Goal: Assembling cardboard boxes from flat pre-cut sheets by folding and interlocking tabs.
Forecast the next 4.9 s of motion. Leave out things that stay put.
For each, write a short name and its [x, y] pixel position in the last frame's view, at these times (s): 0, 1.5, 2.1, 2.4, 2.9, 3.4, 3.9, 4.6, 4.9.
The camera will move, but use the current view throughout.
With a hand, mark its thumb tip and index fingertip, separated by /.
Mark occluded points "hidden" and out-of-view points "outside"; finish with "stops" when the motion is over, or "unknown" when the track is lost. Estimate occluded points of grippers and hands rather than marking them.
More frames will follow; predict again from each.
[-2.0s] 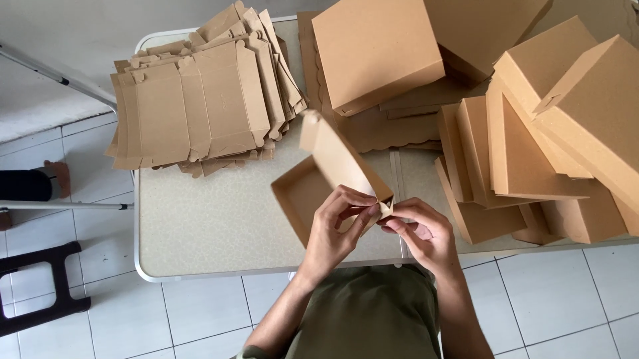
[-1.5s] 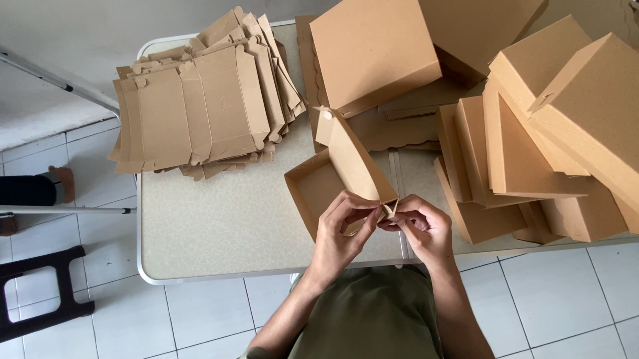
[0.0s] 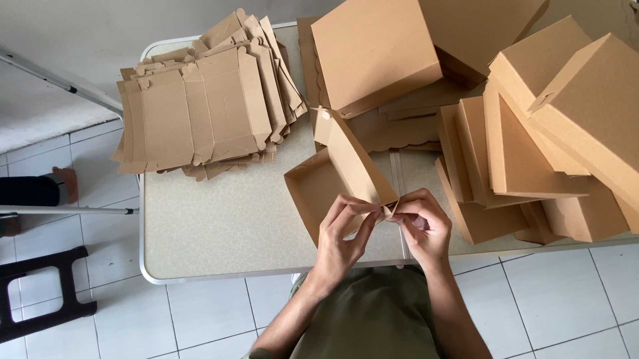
small brown cardboard clamshell box: [337, 179] [338, 180] [332, 179] [327, 184] [336, 179] [368, 179] [354, 176] [328, 185] [323, 192]
left hand: [377, 212]/[379, 207] [385, 223]/[389, 218] [387, 219]/[384, 213] [377, 211]/[375, 210] [371, 222]/[376, 232] [353, 252]/[371, 252] [356, 241]/[353, 238] [361, 219]/[361, 211] [348, 208]/[358, 203]
right hand: [390, 210]/[392, 213] [411, 218]/[392, 211] [409, 207]/[389, 202] [381, 216]/[379, 194] [415, 213]/[397, 174] [415, 192]/[423, 181] [411, 199]/[410, 182] [354, 243]/[352, 207] [371, 236]/[376, 214]

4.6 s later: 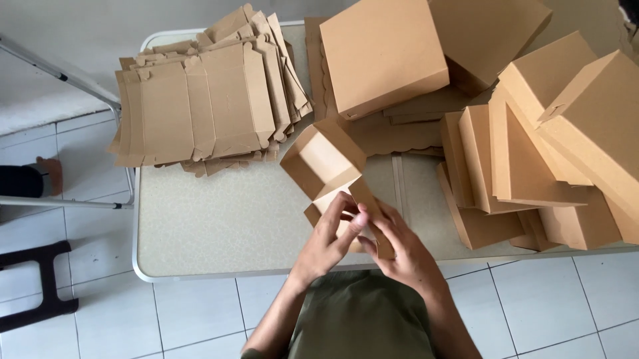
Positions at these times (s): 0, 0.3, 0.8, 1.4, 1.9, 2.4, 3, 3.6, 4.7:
small brown cardboard clamshell box: [335, 184] [329, 191] [328, 182] [333, 187] [333, 182] [341, 167] [346, 192] [338, 149] [351, 216]
left hand: [370, 219]/[368, 212] [356, 208]/[364, 204] [346, 192]/[359, 204] [371, 216]/[371, 204] [384, 217]/[377, 201] [386, 214]/[376, 195] [367, 203]/[368, 186] [354, 183]/[352, 156] [308, 172]/[305, 149]
right hand: [358, 244]/[358, 208] [376, 237]/[382, 215] [382, 237]/[382, 230] [389, 235]/[401, 213] [384, 231]/[399, 211] [388, 231]/[391, 218] [419, 207]/[425, 188] [420, 176]/[420, 172] [414, 206]/[420, 161]

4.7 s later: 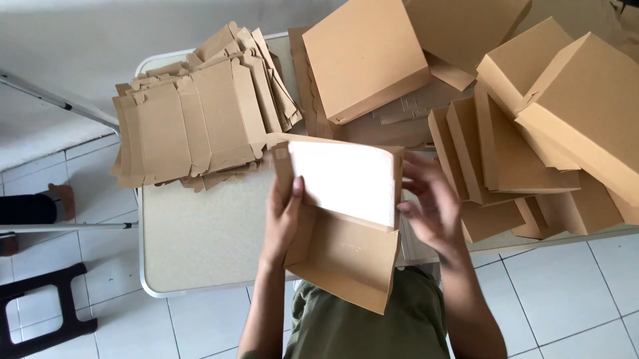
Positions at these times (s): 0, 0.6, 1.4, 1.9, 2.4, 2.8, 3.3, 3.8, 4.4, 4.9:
small brown cardboard clamshell box: [341, 219] [347, 232] [351, 224] [331, 174] [358, 175] [359, 175] [354, 174] [354, 190] [353, 197] [347, 211]
left hand: [299, 179]/[295, 157] [325, 188]/[324, 174] [312, 188]/[299, 172] [302, 207]/[267, 189] [339, 225]/[346, 195] [342, 230]/[344, 186] [343, 225]/[347, 201] [333, 227]/[326, 232] [336, 254]/[331, 240] [376, 285]/[364, 273]
right hand: [400, 206]/[403, 160] [378, 215]/[379, 171] [395, 215]/[394, 185] [379, 214]/[384, 176] [348, 231]/[341, 219] [351, 225]/[346, 211] [345, 230]/[343, 227] [358, 226]/[345, 223] [365, 240]/[345, 242] [386, 216]/[389, 204]

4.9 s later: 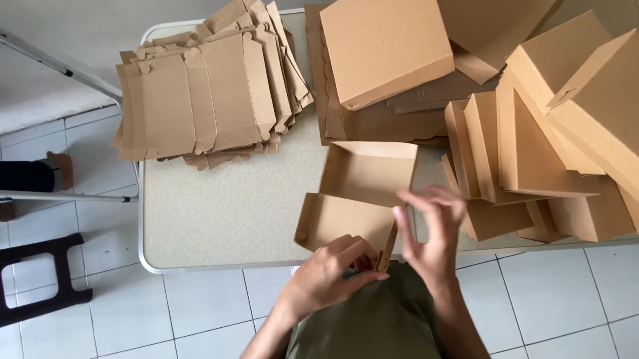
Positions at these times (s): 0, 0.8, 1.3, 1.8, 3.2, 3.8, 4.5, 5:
small brown cardboard clamshell box: [357, 201] [316, 211] [351, 152] [348, 146] [344, 144] [346, 152] stops
left hand: [384, 279]/[371, 265] [381, 238]/[381, 238] [374, 235]/[392, 221] [367, 210]/[370, 195] [375, 208]/[377, 196] [371, 211]/[374, 200] [372, 208]/[374, 196] [371, 209]/[373, 191]
right hand: [398, 208]/[402, 196] [365, 204]/[361, 177] [406, 194]/[432, 162] [383, 217]/[385, 209] [378, 207]/[381, 211] [383, 214]/[382, 211] [395, 205]/[381, 210] [383, 205]/[373, 208]

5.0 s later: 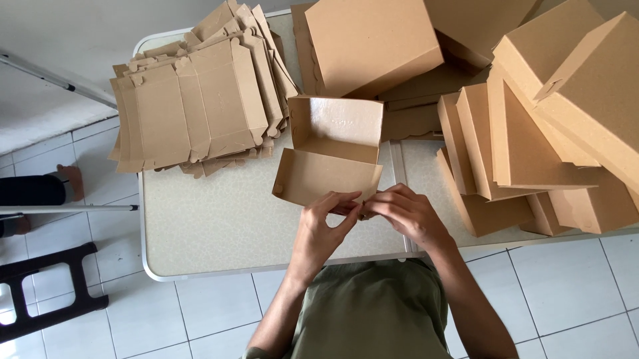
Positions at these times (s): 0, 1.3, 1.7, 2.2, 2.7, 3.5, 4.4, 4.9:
small brown cardboard clamshell box: [332, 155] [325, 169] [322, 171] [324, 179] [321, 175] [325, 176] [327, 179] [384, 155]
left hand: [361, 211]/[362, 192] [349, 209]/[359, 198] [362, 232]/[359, 210] [358, 236]/[355, 212] [358, 233]/[349, 224] [355, 226]/[343, 211] [354, 230]/[349, 223] [311, 229]/[332, 236]
right hand: [375, 205]/[364, 209] [369, 204]/[366, 211] [370, 205]/[367, 211] [364, 225]/[361, 217] [356, 229]/[354, 218] [357, 217]/[353, 208] [350, 228]/[349, 225] [352, 221]/[345, 226]

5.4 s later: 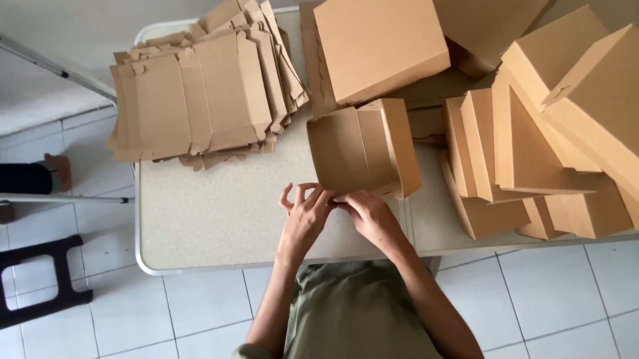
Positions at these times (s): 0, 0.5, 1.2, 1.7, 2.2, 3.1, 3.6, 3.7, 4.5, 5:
small brown cardboard clamshell box: [364, 152] [368, 150] [372, 154] [372, 153] [364, 167] [367, 170] [372, 172] [366, 173] [347, 191] [353, 200]
left hand: [336, 207]/[332, 200] [331, 200]/[330, 201] [324, 206]/[333, 202] [317, 203]/[326, 203] [303, 213]/[314, 216] [311, 213]/[319, 218] [291, 216]/[288, 169] [281, 214]/[286, 165] [370, 215]/[344, 162] [350, 198]/[312, 152]
right hand: [342, 206]/[336, 205] [345, 205]/[339, 203] [347, 204]/[341, 202] [385, 203]/[382, 195] [394, 208]/[396, 183] [407, 200]/[432, 168] [414, 203]/[412, 188] [410, 200]/[411, 181] [379, 216]/[375, 180] [374, 234]/[369, 189]

